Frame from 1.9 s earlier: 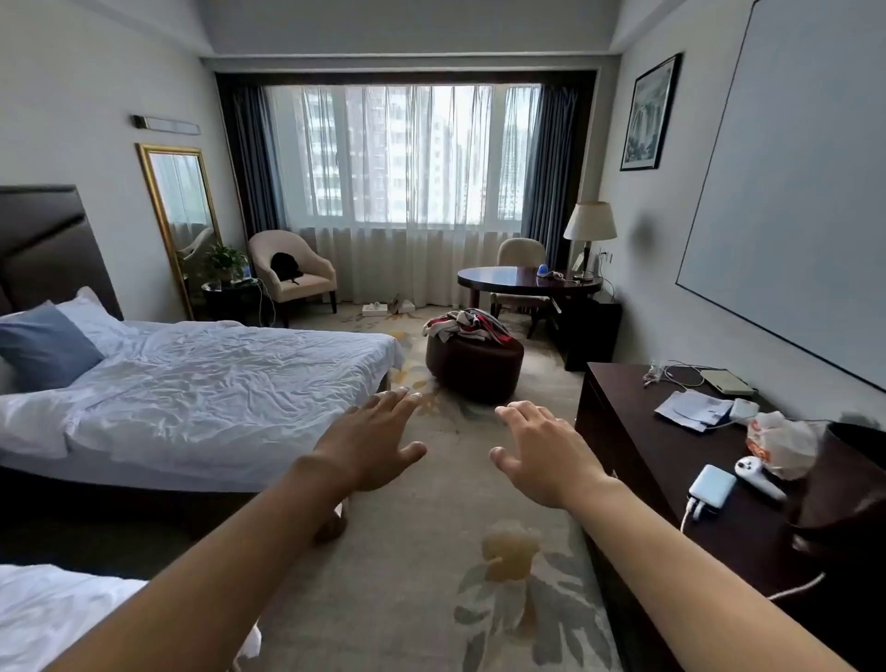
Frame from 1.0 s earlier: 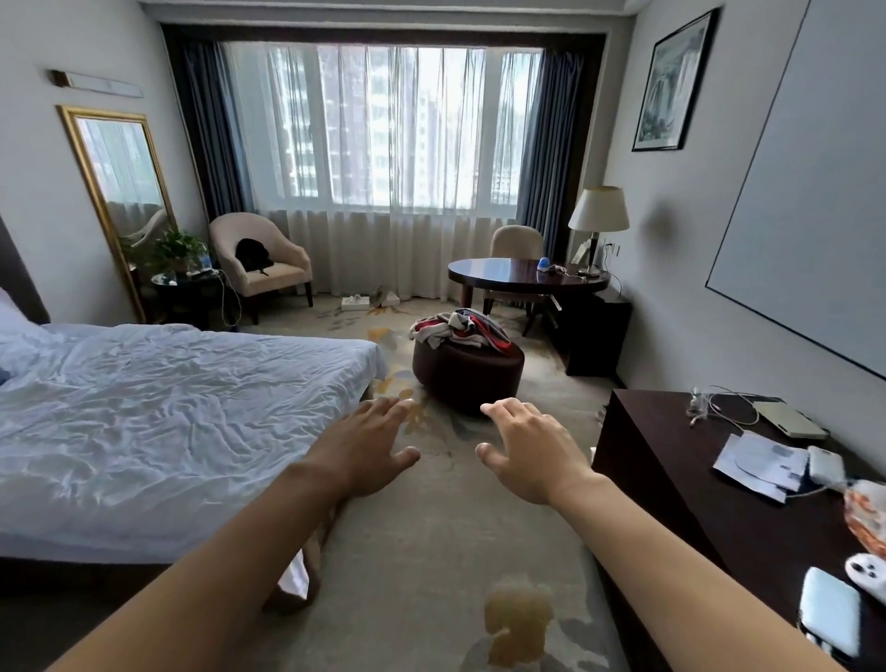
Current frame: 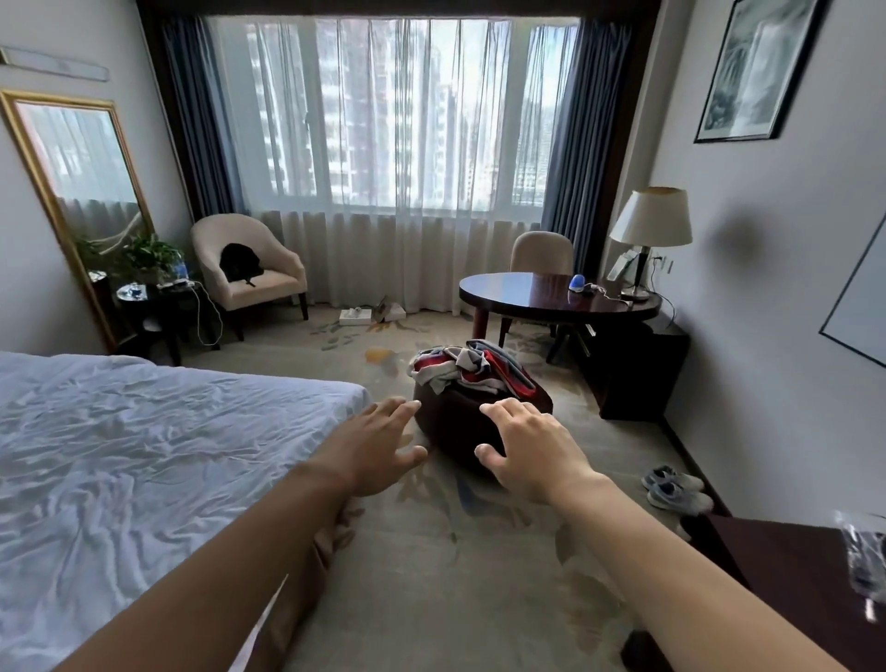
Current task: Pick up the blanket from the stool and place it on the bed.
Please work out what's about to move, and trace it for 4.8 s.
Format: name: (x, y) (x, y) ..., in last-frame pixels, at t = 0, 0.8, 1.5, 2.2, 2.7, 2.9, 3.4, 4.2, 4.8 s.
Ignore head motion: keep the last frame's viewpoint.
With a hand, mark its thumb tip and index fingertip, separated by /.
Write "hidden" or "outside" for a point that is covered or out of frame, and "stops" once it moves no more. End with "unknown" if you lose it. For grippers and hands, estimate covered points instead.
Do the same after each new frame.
left hand: (427, 445)/(421, 392) (451, 313)/(448, 292) (449, 280)/(447, 267) (460, 273)/(459, 266) (460, 328)/(462, 325) (458, 348)/(460, 345) (452, 338)/(453, 341) (439, 338)/(439, 341) (457, 335)/(465, 333)
right hand: (476, 440)/(481, 398) (473, 311)/(477, 296) (466, 279)/(469, 273) (473, 274)/(476, 269) (469, 328)/(472, 326) (470, 347)/(472, 343) (465, 350)/(464, 347) (475, 353)/(479, 337) (471, 343)/(469, 342)

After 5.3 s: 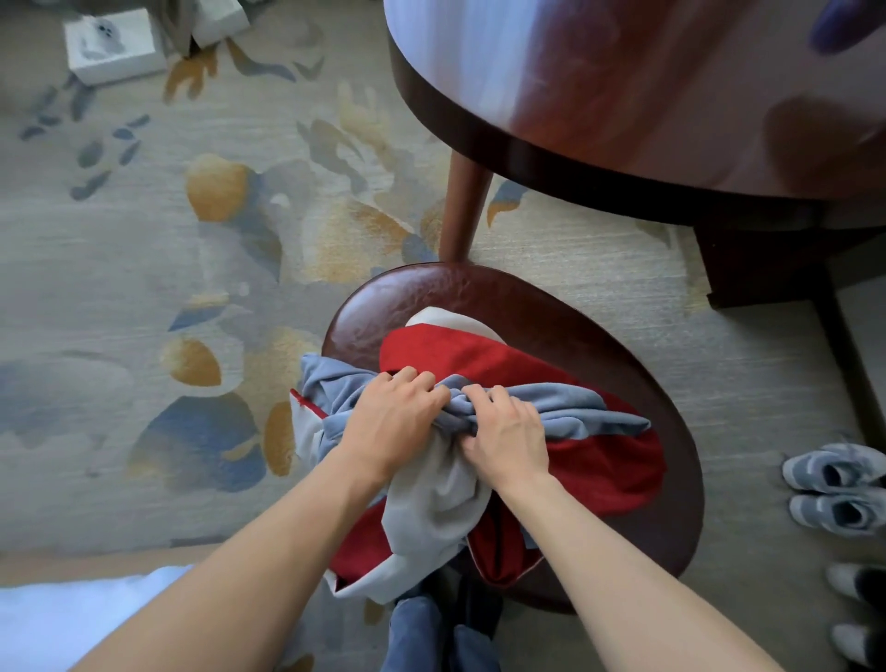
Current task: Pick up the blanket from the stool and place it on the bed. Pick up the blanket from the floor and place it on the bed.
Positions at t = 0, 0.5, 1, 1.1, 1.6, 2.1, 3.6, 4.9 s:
red, blue and grey blanket: (487, 423) (457, 408) (406, 409) (343, 443) outside outside outside hidden
left hand: (424, 410)/(433, 413) (420, 382)/(440, 373) (289, 426)/(327, 398) (171, 519)/(206, 477) outside unknown
right hand: (472, 432)/(471, 399) (498, 381)/(490, 362) (441, 396)/(424, 367) (351, 451)/(325, 424) outside unknown

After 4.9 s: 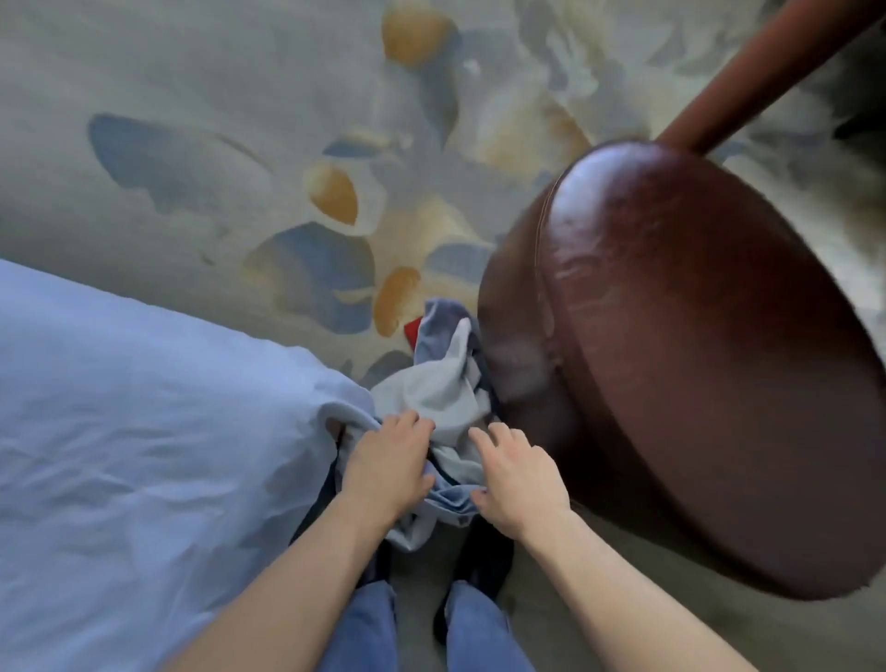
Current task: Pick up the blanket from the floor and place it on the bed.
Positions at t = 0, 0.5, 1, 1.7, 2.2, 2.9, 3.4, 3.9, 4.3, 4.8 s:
red, blue and grey blanket: (432, 416) (432, 416) (440, 433) (439, 417) (367, 339) outside outside hidden hidden hidden
left hand: (429, 469)/(427, 434) (426, 462)/(426, 412) (423, 446)/(430, 441) (412, 413)/(423, 407) (284, 319)/(353, 278) unknown
right hand: (470, 485)/(473, 427) (442, 473)/(441, 419) (446, 441)/(442, 440) (464, 420)/(451, 404) (340, 391)/(351, 322) unknown

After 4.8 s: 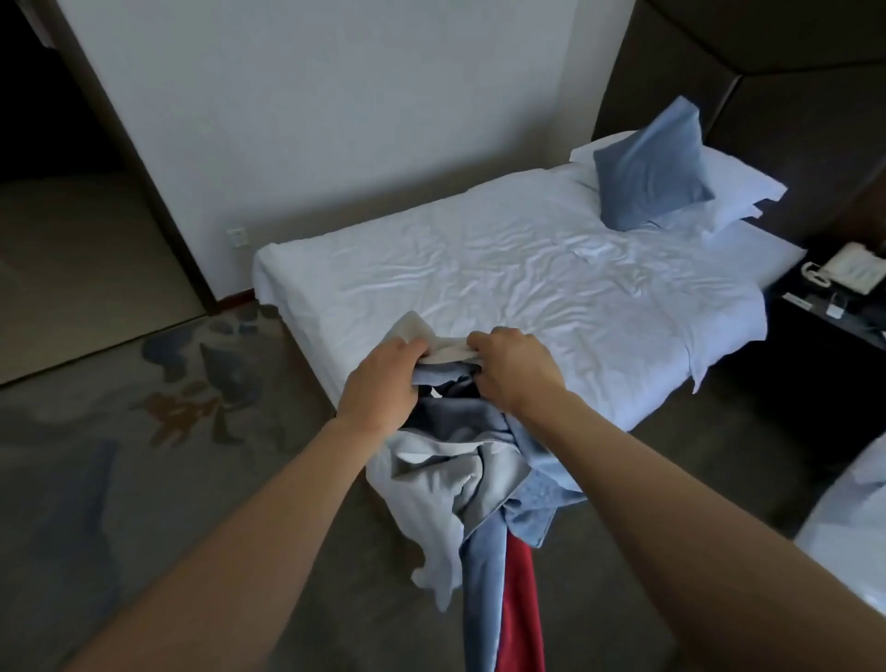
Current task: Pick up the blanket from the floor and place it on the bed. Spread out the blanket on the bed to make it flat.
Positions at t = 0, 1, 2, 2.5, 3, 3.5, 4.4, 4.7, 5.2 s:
red, blue and grey blanket: (464, 457) (426, 237) (428, 248) (436, 288) (430, 271) (426, 271) (424, 271) (420, 253) (412, 249)
left hand: (405, 377)/(420, 360) (405, 183)/(416, 178) (426, 226)/(437, 229) (423, 280)/(432, 280) (422, 253)/(429, 249) (398, 241)/(401, 245) (410, 250)/(412, 254) (450, 237)/(441, 248) (399, 230)/(393, 231)
right hand: (490, 367)/(480, 355) (450, 192)/(448, 187) (448, 248)/(451, 244) (437, 295)/(449, 288) (434, 258)/(439, 257) (449, 271)/(453, 277) (455, 276)/(453, 278) (429, 247)/(430, 251) (427, 233)/(434, 233)

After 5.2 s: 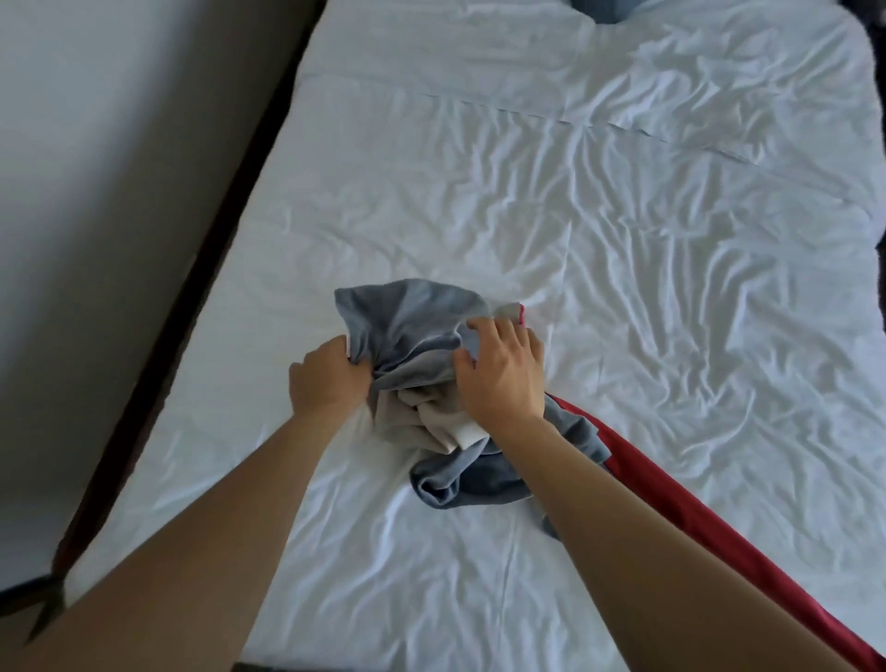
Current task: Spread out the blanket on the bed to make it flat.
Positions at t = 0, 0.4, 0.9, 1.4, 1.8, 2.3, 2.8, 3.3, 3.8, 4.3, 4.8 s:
red, blue and grey blanket: (457, 402) (389, 412) (324, 414) (309, 412) (291, 401) (273, 388) (297, 386) (339, 397) (392, 411) (464, 434) (477, 462)
left hand: (360, 352)/(352, 370) (200, 406)/(196, 426) (193, 382)/(184, 358) (240, 328)/(246, 334) (248, 318)/(242, 312) (240, 294)/(238, 258) (238, 289)/(247, 277) (344, 307)/(343, 302) (400, 324)/(408, 317) (535, 398)/(521, 400) (559, 454)/(578, 471)
right hand: (465, 348)/(471, 329) (322, 380)/(329, 346) (309, 347)/(321, 323) (308, 329)/(310, 331) (282, 300)/(282, 281) (286, 294)/(286, 299) (321, 311)/(335, 306) (408, 322)/(406, 331) (480, 366)/(481, 367) (562, 410)/(568, 417) (625, 471)/(627, 449)

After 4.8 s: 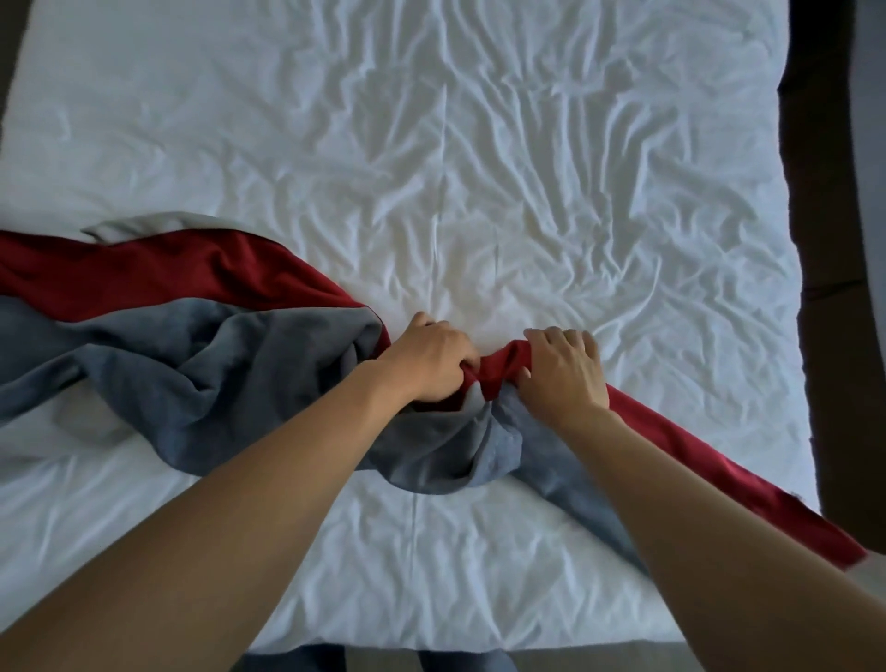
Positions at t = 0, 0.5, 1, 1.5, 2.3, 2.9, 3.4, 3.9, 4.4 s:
red, blue and grey blanket: (360, 388) (376, 401) (381, 402) (455, 395) (500, 396) (459, 385) (450, 374) (452, 374) (467, 383)
left hand: (448, 360)/(477, 376) (504, 408)/(509, 379) (562, 405)/(522, 365) (604, 331)/(612, 334) (629, 375)/(635, 361) (545, 390)/(536, 370) (528, 343)/(527, 347) (563, 406)/(538, 383) (529, 467)/(527, 465)
right hand: (527, 366)/(530, 343) (590, 411)/(587, 389) (626, 417)/(638, 393) (718, 378)/(703, 380) (655, 421)/(668, 408) (597, 413)/(602, 384) (617, 389)/(608, 390) (615, 409)/(613, 415) (620, 487)/(609, 491)

